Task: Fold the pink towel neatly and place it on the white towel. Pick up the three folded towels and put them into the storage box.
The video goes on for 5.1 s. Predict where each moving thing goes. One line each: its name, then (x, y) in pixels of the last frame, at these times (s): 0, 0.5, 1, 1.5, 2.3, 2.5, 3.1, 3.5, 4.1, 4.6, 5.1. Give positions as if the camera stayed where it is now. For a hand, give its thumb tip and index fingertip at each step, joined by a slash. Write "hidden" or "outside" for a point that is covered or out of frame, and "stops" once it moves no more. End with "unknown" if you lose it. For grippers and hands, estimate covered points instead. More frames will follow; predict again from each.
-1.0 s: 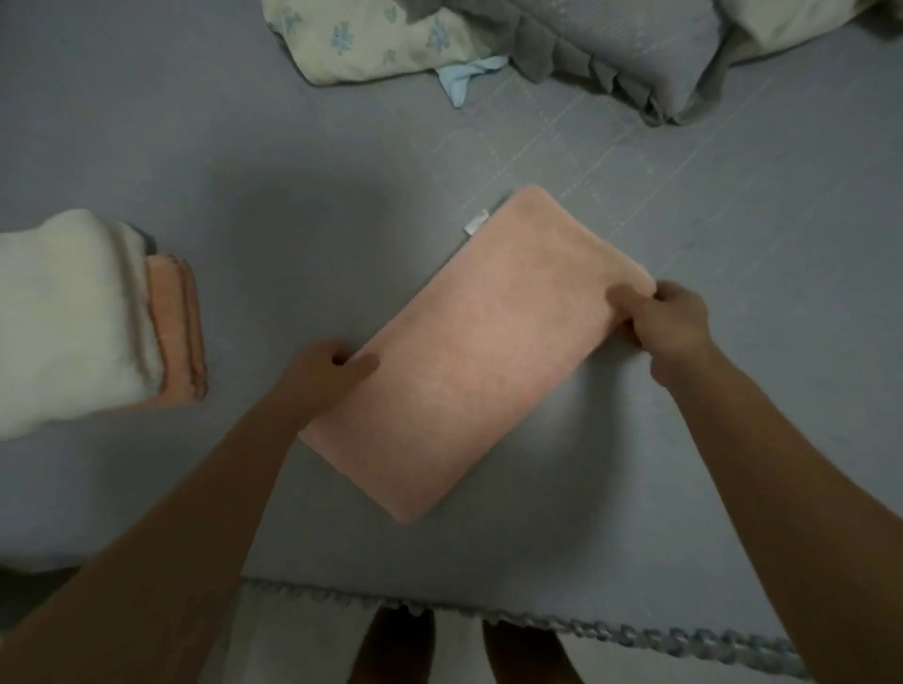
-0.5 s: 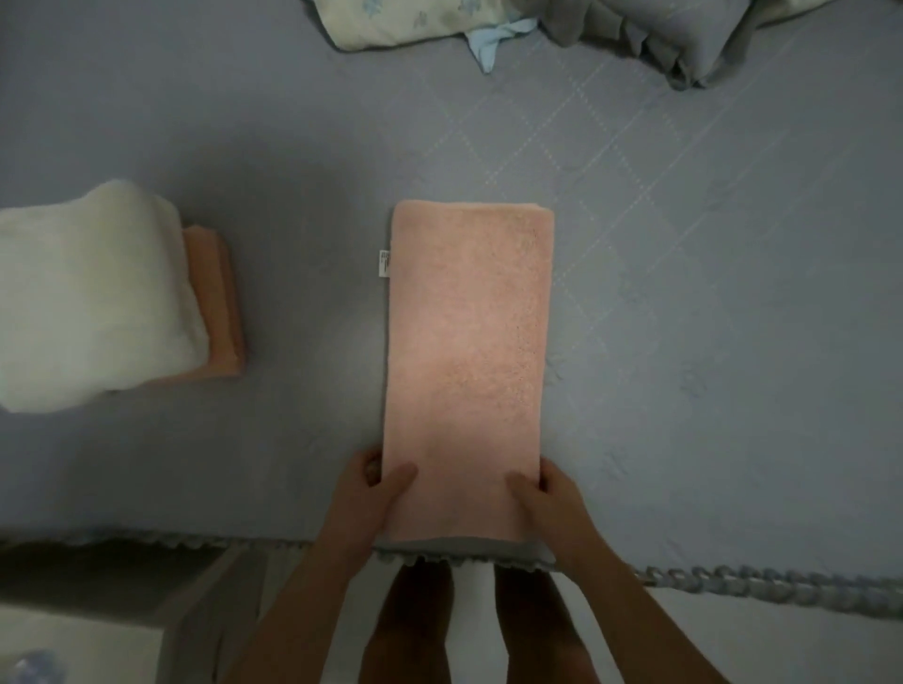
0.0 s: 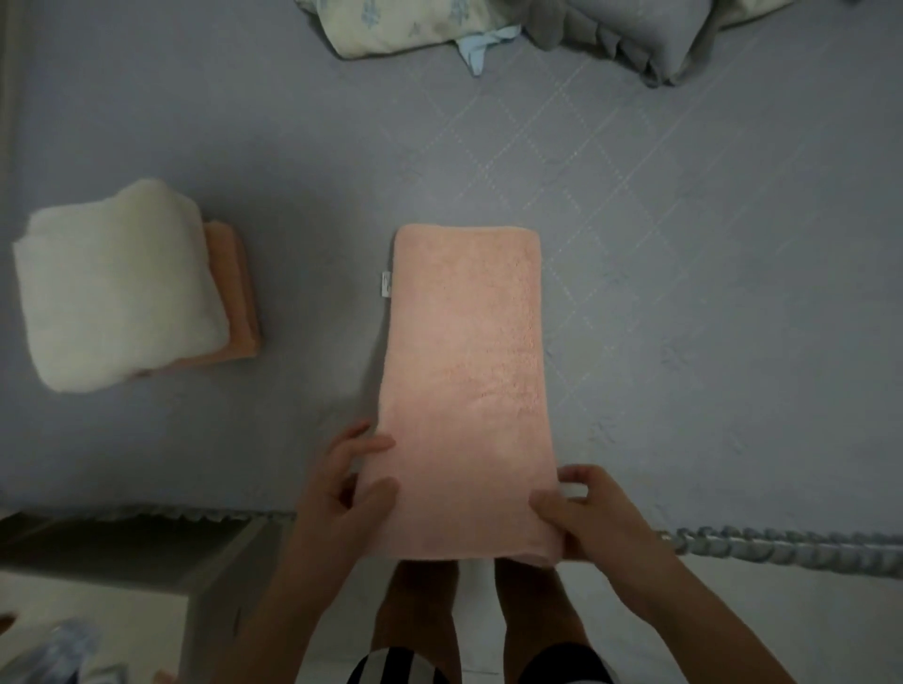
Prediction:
pink towel: (466, 392) (471, 361) (469, 372) (470, 366) (471, 354) (469, 356) (470, 362) (426, 403) (104, 283) (124, 281) (280, 505)
white folded towel: (119, 288) (119, 288) (119, 288) (119, 288) (119, 288) (119, 288) (119, 288) (119, 288) (119, 288) (183, 371) (322, 635)
left hand: (392, 490)/(388, 445) (393, 314)/(412, 308) (418, 343)/(403, 319) (432, 306)/(421, 308) (430, 287)/(415, 287) (426, 284)/(420, 257) (422, 340)/(391, 330) (351, 381)/(374, 384) (32, 300)/(52, 291) (62, 305)/(116, 308) (52, 625)/(217, 511)
right hand: (529, 496)/(550, 475) (545, 308)/(535, 325) (520, 359)/(539, 343) (517, 318)/(520, 312) (489, 352)/(510, 303) (486, 350)/(513, 302) (520, 354)/(531, 342) (482, 374)/(472, 375) (158, 278)/(216, 286) (161, 278)/(203, 293) outside/(490, 516)

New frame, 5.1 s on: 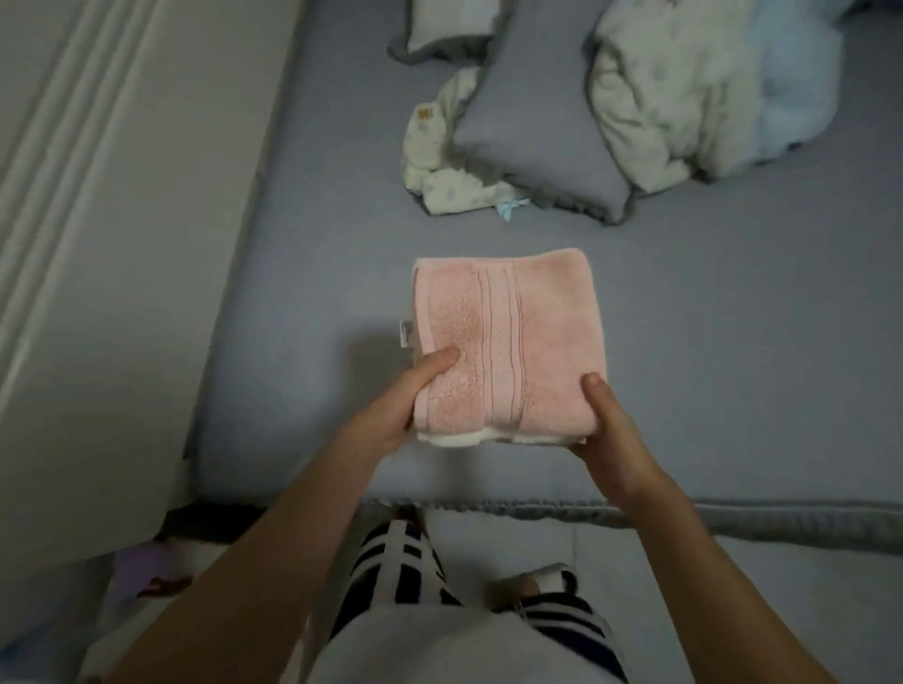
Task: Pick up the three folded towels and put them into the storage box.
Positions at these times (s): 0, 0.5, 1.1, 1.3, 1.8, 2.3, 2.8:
pink towel: (506, 346) outside outside outside outside outside outside
white folded towel: (494, 437) outside outside outside outside hidden hidden
left hand: (465, 360)/(475, 361) outside outside outside outside outside outside
right hand: (582, 378)/(561, 373) outside outside outside outside outside outside

